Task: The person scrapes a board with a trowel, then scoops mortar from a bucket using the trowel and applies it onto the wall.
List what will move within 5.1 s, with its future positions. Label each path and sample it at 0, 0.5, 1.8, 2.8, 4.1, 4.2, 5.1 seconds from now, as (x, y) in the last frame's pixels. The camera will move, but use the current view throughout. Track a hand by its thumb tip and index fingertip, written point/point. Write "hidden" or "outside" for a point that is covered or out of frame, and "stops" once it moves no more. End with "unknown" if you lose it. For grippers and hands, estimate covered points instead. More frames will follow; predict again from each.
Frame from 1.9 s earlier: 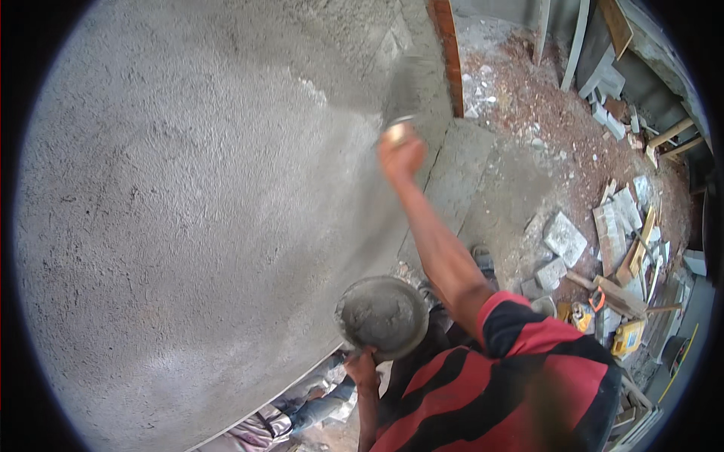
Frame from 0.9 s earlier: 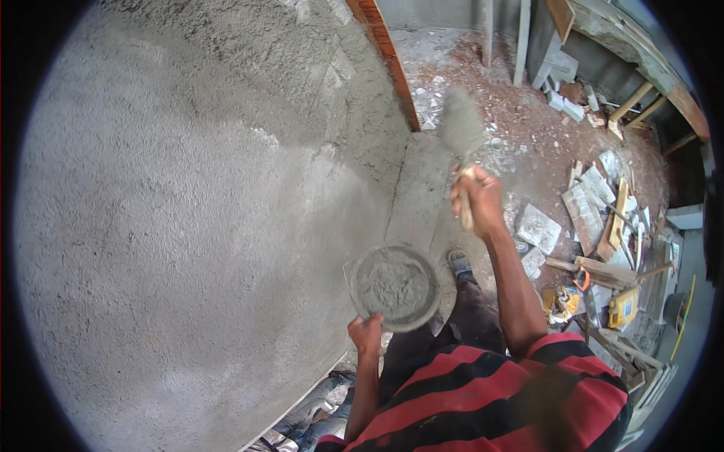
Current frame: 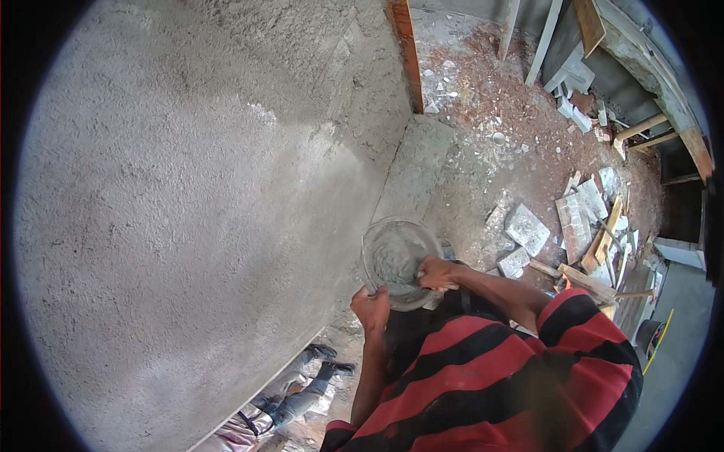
mortar bucket: (402, 263) (400, 252) (423, 234) (358, 314) (373, 257) (360, 282) (409, 229)
wooden-handled trowel: (415, 275) (442, 206) (442, 257) outside (519, 34) (520, 12) (420, 247)
left hand: (382, 288)/(378, 287) (383, 278)/(382, 277) (405, 261)/(405, 268) (355, 347)/(357, 356) (357, 291)/(356, 296) (348, 312)/(347, 318) (386, 254)/(383, 261)
right hand: (421, 282)/(429, 284) (451, 222)/(442, 224) (443, 259)/(452, 263) outside (477, 59)/(474, 56) (457, 6)/(463, 11) (425, 255)/(427, 259)

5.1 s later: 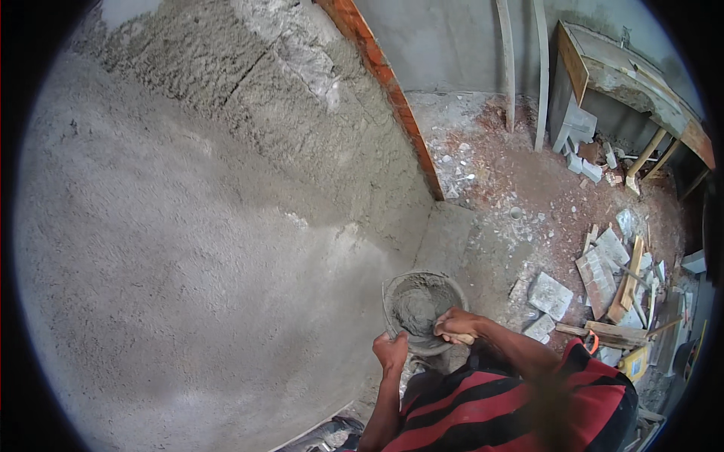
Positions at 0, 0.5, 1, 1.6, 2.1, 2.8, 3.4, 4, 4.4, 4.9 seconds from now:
mortar bucket: (424, 311) (397, 324) (391, 344) (420, 307) (392, 342) (415, 308) (408, 317) (382, 355) (415, 316) (448, 292)
wooden-handled trowel: (433, 325) (461, 82) (344, 240) (425, 305) outside (425, 314) (420, 96) (274, 75) (426, 301) (439, 295)
left hand: (403, 333)/(402, 338) (383, 353)/(379, 359) (382, 369)/(378, 372) (405, 329)/(405, 333) (388, 365)/(386, 369) (400, 329)/(397, 337) (393, 344)/(393, 348) (377, 378)/(376, 382) (399, 334)/(394, 338) (427, 311)/(418, 317)
right hand: (438, 332)/(440, 335) (436, 117)/(433, 111) (360, 255)/(365, 250) (438, 310)/(433, 315) outside/(444, 3) (444, 319)/(447, 316) (429, 132)/(413, 128) (308, 76)/(313, 58) (441, 308)/(443, 302) (464, 305)/(464, 299)

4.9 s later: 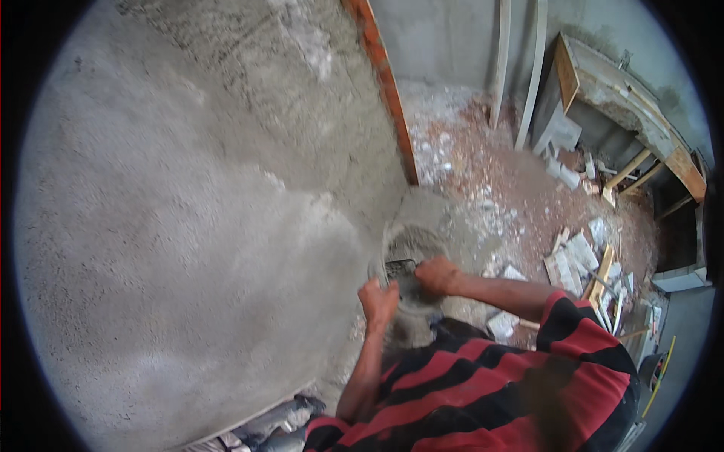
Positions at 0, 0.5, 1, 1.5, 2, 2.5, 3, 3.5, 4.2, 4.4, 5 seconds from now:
mortar bucket: (414, 267) (395, 278) (348, 317) (333, 325) (377, 263) (400, 268) (344, 316) (344, 321) (361, 285) (359, 280) (368, 270)
wooden-handled trowel: (405, 269) (401, 310) (412, 118) outside (385, 266) (400, 290) (461, 89) (311, 243) (369, 301) (376, 279) (366, 299)
left hand: (392, 283)/(383, 288) (368, 299)/(362, 306) (333, 343)/(330, 348) (334, 351)/(333, 359) (362, 281)/(356, 285) (374, 283)/(371, 283) (333, 338)/(332, 342) (325, 340)/(320, 339) (334, 285)/(336, 270) (333, 280)/(337, 266) (328, 283)/(328, 279)
right hand: (429, 281)/(430, 275) (406, 313)/(409, 318) (404, 141)/(390, 140) outside (404, 273)/(408, 268) (406, 293)/(405, 306) (422, 119)/(421, 105) (330, 253)/(336, 245) (386, 306)/(395, 299) (386, 302)/(393, 295) (378, 307)/(372, 311)

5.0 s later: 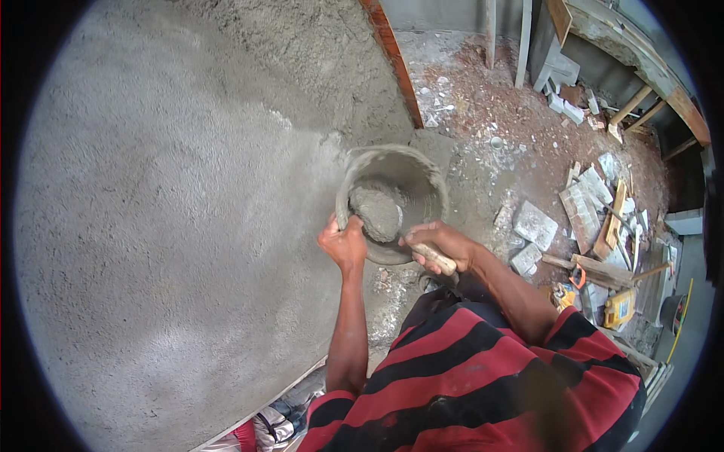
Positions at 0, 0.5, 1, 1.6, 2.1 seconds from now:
mortar bucket: (393, 203) (364, 288) (362, 281) (351, 255) (337, 271)
wooden-handled trowel: (396, 231) (490, 61) (360, 243) (368, 273) (362, 257)
left hand: (352, 223)/(351, 219) (335, 314)/(338, 315) (341, 305)/(340, 308) (324, 258)/(323, 241) (310, 272)/(311, 257)
right hand: (411, 237)/(403, 244) (461, 86)/(459, 84) (382, 251)/(379, 244) (395, 284)/(396, 273) (373, 281)/(381, 274)

